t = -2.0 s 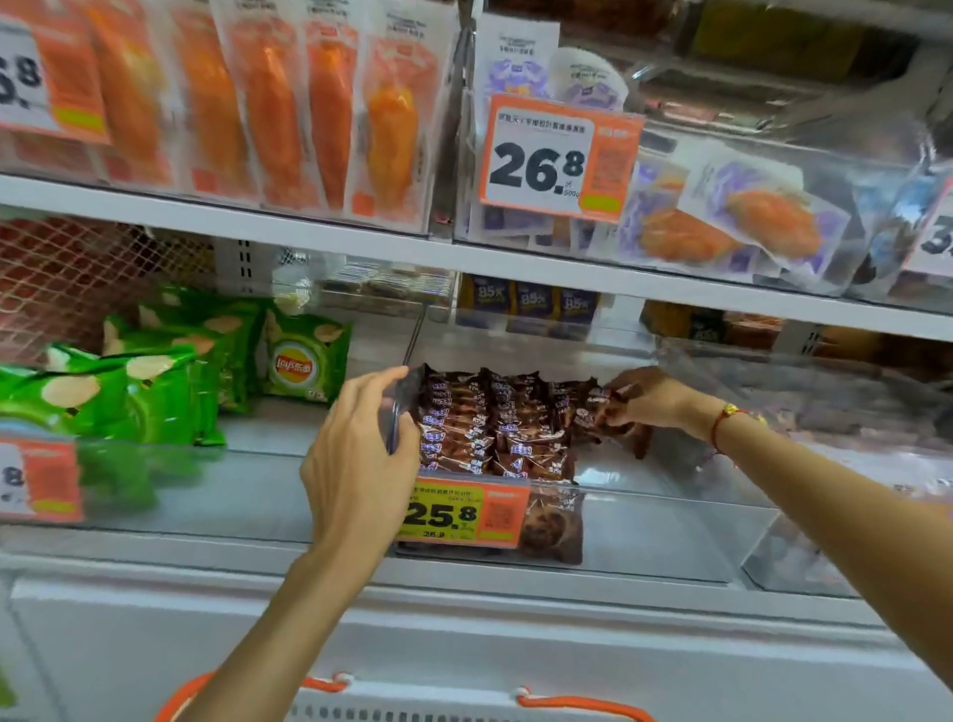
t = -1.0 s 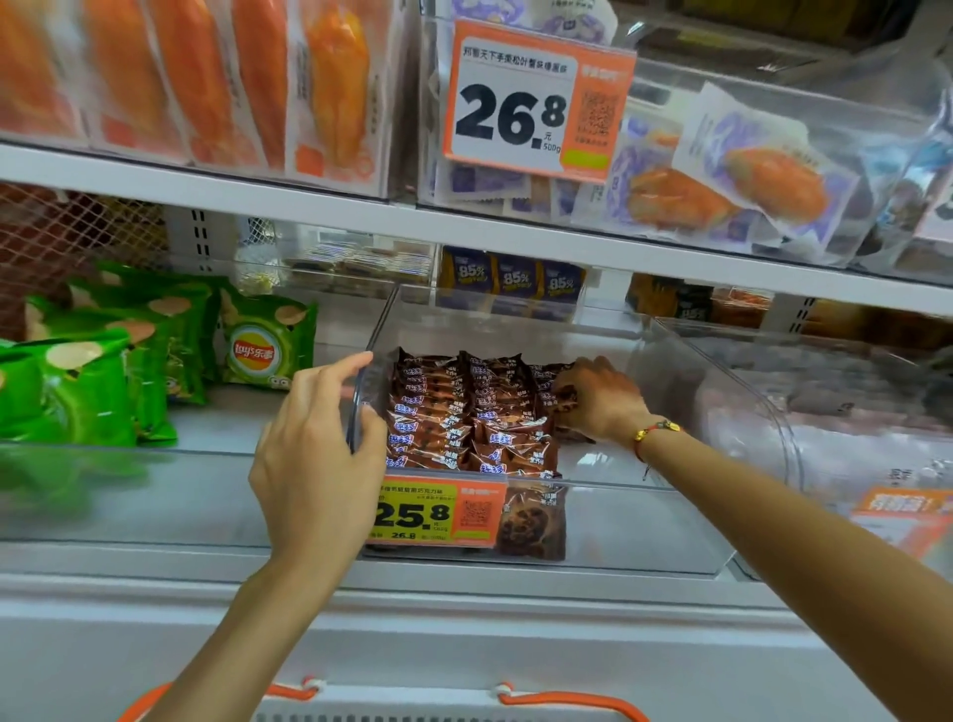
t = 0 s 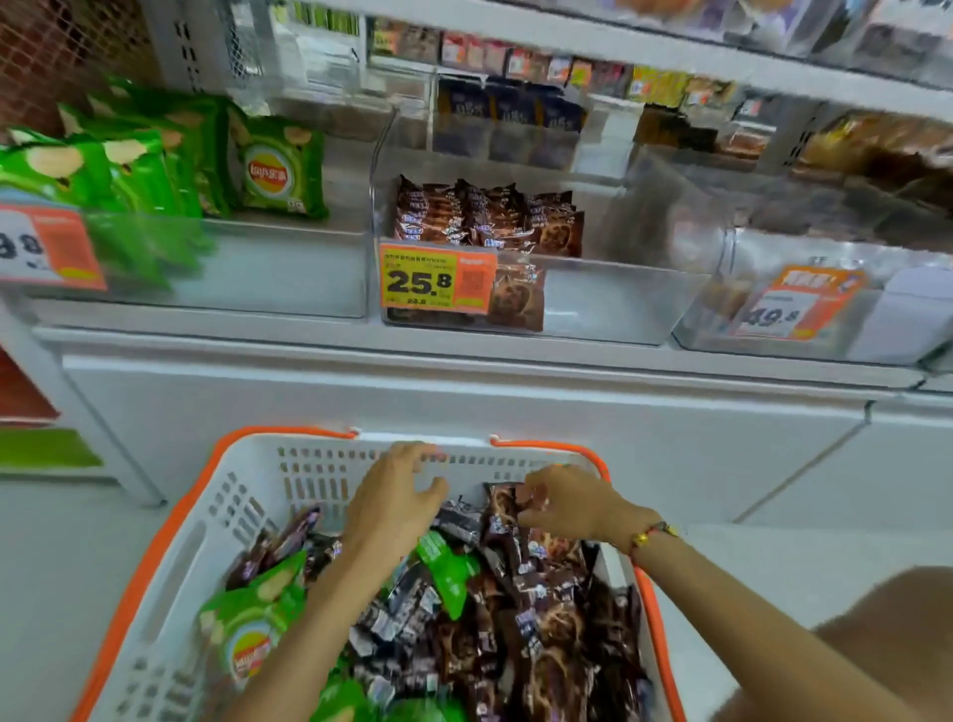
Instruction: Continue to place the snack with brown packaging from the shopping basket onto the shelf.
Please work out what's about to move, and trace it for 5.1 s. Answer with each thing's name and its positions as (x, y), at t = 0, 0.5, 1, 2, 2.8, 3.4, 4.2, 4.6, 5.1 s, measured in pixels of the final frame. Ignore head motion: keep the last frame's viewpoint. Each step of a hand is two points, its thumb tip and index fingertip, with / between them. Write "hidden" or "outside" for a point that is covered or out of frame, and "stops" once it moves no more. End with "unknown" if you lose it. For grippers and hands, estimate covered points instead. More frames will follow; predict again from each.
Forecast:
brown cookie packet: (506, 508) (514, 514) (514, 483) (581, 231) (554, 240) (562, 248) stops
brown cookie packet: hidden hidden hidden hidden hidden (546, 487) (546, 487) (544, 498) (478, 432)
left hand: (443, 472)/(451, 452) (514, 581)/(502, 551) (497, 491)/(502, 482) (390, 195)/(380, 143) (390, 197)/(381, 155) (402, 187)/(386, 140) (511, 529)/(501, 504) (542, 512)/(522, 515) (452, 435)/(447, 436)
right hand: (518, 513)/(521, 503) (540, 548)/(527, 522) (518, 476)/(503, 453) (573, 231)/(575, 209) (549, 245)/(548, 230) (581, 252)/(570, 236) (564, 538)/(545, 484) (562, 526)/(552, 500) (477, 467)/(487, 435)

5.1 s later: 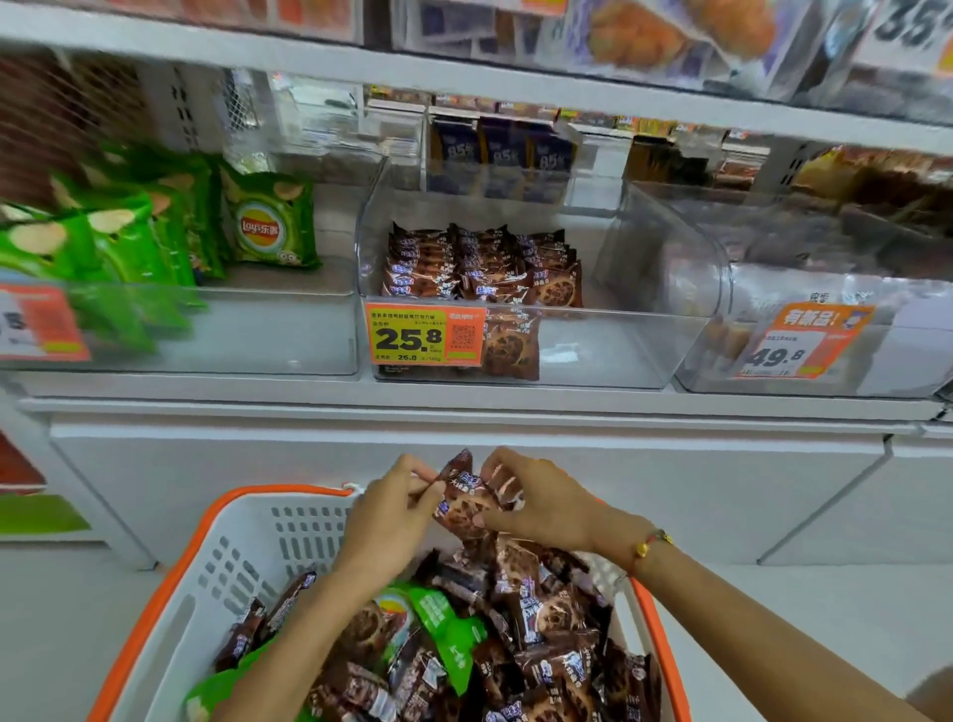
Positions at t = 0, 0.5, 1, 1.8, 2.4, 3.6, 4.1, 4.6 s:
brown cookie packet: (466, 500) (506, 253) (557, 271) (552, 279) (558, 295) (558, 295) (558, 295) hidden
brown cookie packet: hidden hidden hidden hidden (516, 532) (521, 555) (491, 492) (523, 296)
left hand: (447, 484)/(443, 487) (423, 256)/(424, 244) (367, 242)/(353, 202) (364, 246)/(353, 209) (377, 244)/(342, 192) (515, 562)/(495, 551) (485, 496)/(474, 456) (408, 223)/(394, 203)
right hand: (475, 519)/(485, 483) (530, 300)/(533, 266) (561, 294)/(559, 262) (550, 292)/(542, 267) (570, 279)/(561, 254) (533, 578)/(532, 567) (499, 493)/(486, 449) (516, 295)/(516, 276)

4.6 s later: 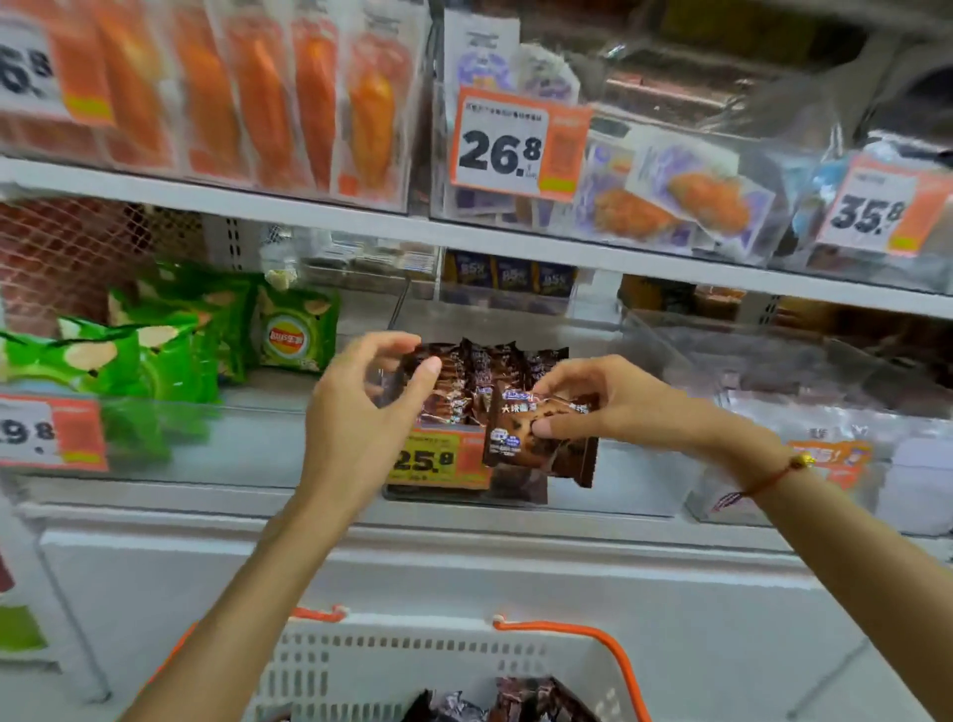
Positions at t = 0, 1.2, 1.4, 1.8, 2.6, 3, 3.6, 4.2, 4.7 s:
brown cookie packet: (539, 433) (560, 410) (561, 412) (564, 416) (564, 416) (564, 416) (564, 416) hidden hidden
brown cookie packet: hidden hidden hidden hidden outside outside (524, 522) (586, 412) (570, 412)
left hand: (435, 362)/(423, 345) (392, 356)/(387, 336) (393, 357)/(387, 338) (399, 359)/(383, 329) outside outside (516, 518)/(511, 489) (400, 347)/(395, 316) (390, 372)/(386, 327)
right hand: (532, 431)/(531, 411) (545, 407)/(535, 382) (545, 415)/(536, 386) (578, 419)/(565, 390) outside outside/(558, 721) (527, 514)/(517, 489) (580, 411)/(578, 388) (560, 416)/(552, 395)

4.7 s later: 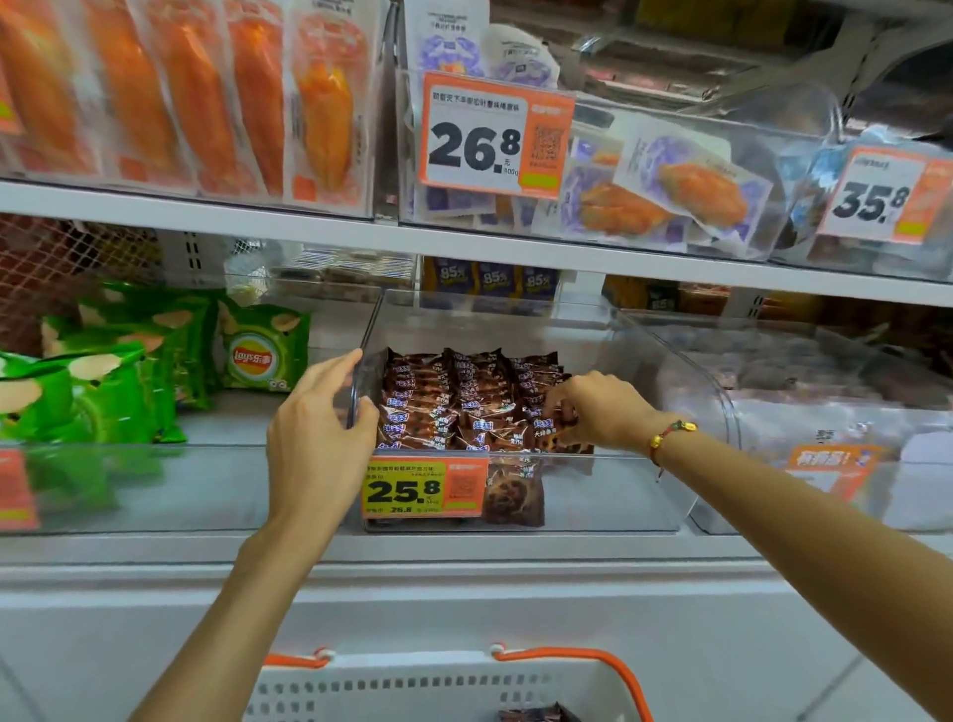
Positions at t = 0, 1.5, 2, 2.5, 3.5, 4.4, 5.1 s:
brown cookie packet: hidden outside outside (498, 567) (572, 437) (572, 454) (572, 454)
left hand: (365, 397)/(358, 347) outside outside (494, 566)/(492, 545) (368, 408)/(356, 357) (375, 423)/(360, 371) outside
right hand: (553, 431)/(543, 409) outside outside (519, 568)/(500, 524) (566, 446)/(559, 423) (577, 457)/(563, 446) outside

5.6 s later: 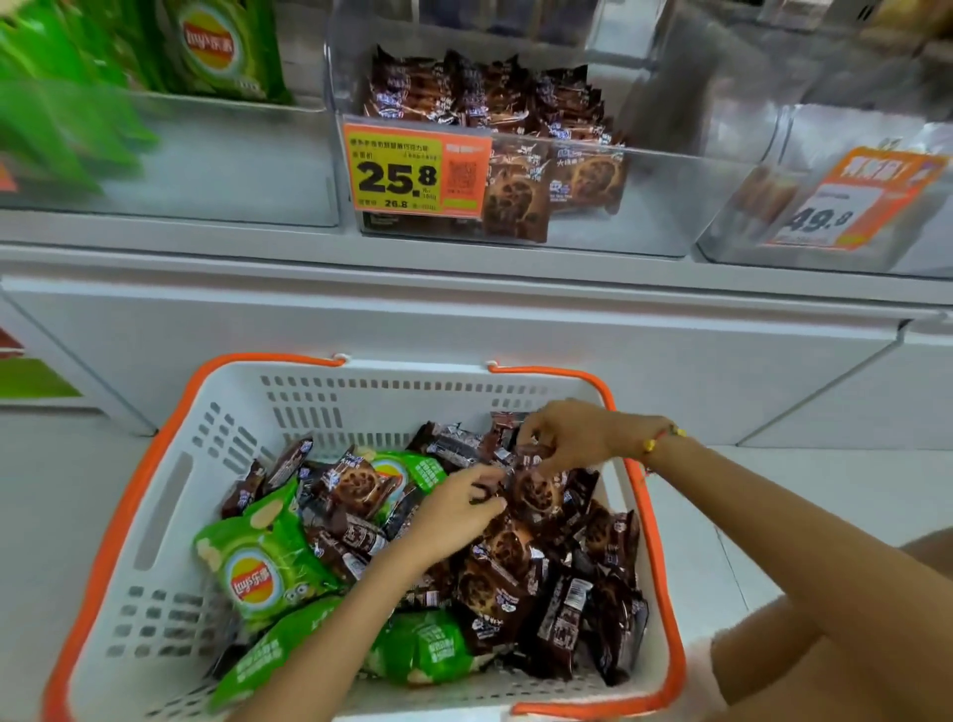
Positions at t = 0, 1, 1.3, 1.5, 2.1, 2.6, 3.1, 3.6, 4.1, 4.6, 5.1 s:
brown cookie packet: (539, 493) (580, 127) (627, 33) (608, 130) (588, 169) (583, 174) (583, 174) (583, 174) (583, 174) hidden hidden
brown cookie packet: hidden hidden hidden hidden hidden (456, 430) (456, 430) (455, 441) (500, 347) (636, 8) (637, 116)
left hand: (504, 499)/(509, 470) (497, 191)/(490, 158) (354, 59)/outside (336, 47)/outside (336, 46)/outside (375, 71)/(365, 13) (438, 445)/(450, 420) (447, 457)/(449, 419) (487, 347)/(489, 329) (590, 83)/(586, 58) (619, 105)/(611, 105)
right hand: (527, 472)/(521, 448) (604, 126)/(612, 82) (634, 35)/(632, 2) (616, 130)/(605, 109) (571, 155)/(562, 152) (579, 161)/(564, 155) (499, 456)/(495, 447) (475, 466)/(478, 439) (503, 302)/(542, 337) (633, 84)/(623, 65) (646, 130)/(626, 108)

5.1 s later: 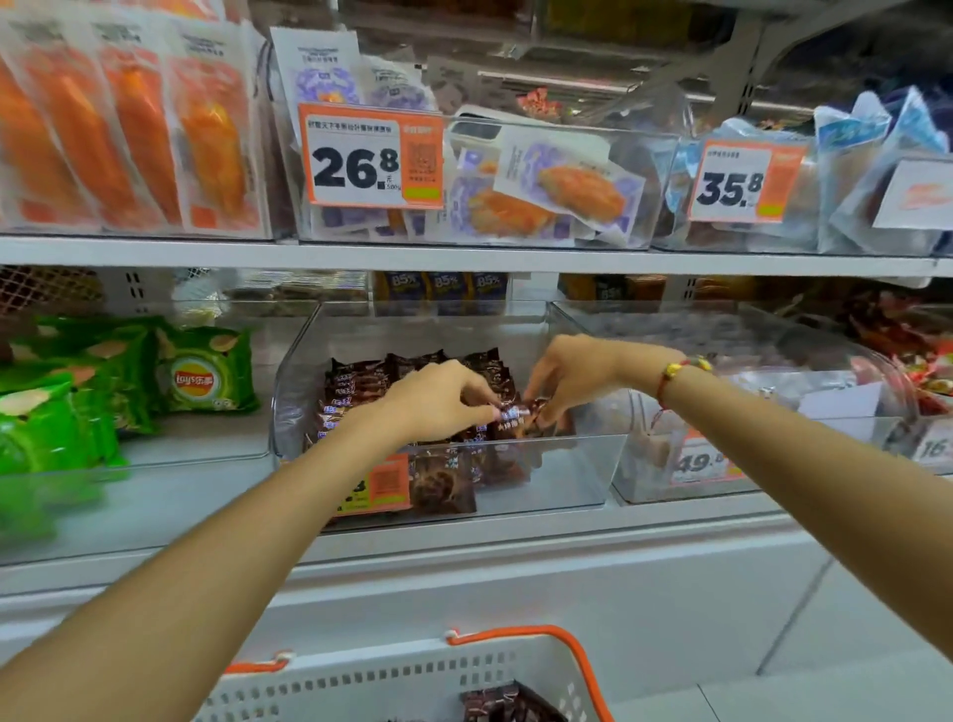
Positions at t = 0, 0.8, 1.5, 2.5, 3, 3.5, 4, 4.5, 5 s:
brown cookie packet: (515, 424) (507, 471) (507, 471) (507, 471) (507, 471) (507, 471) hidden hidden hidden
brown cookie packet: hidden hidden outside (475, 410) (521, 408) (496, 419) (502, 454) (502, 468) (493, 474)
left hand: (505, 409)/(503, 403) (464, 399)/(473, 405) outside (462, 426)/(463, 399) (505, 399)/(513, 379) (470, 427)/(473, 404) (501, 432)/(502, 433) (506, 452)/(500, 433) (490, 450)/(484, 420)
right hand: (532, 420)/(515, 402) (514, 432)/(508, 429) outside (490, 403)/(481, 391) (535, 381)/(547, 399) (531, 444)/(540, 446) (519, 410)/(526, 424) (526, 444)/(515, 431) (510, 450)/(506, 441)

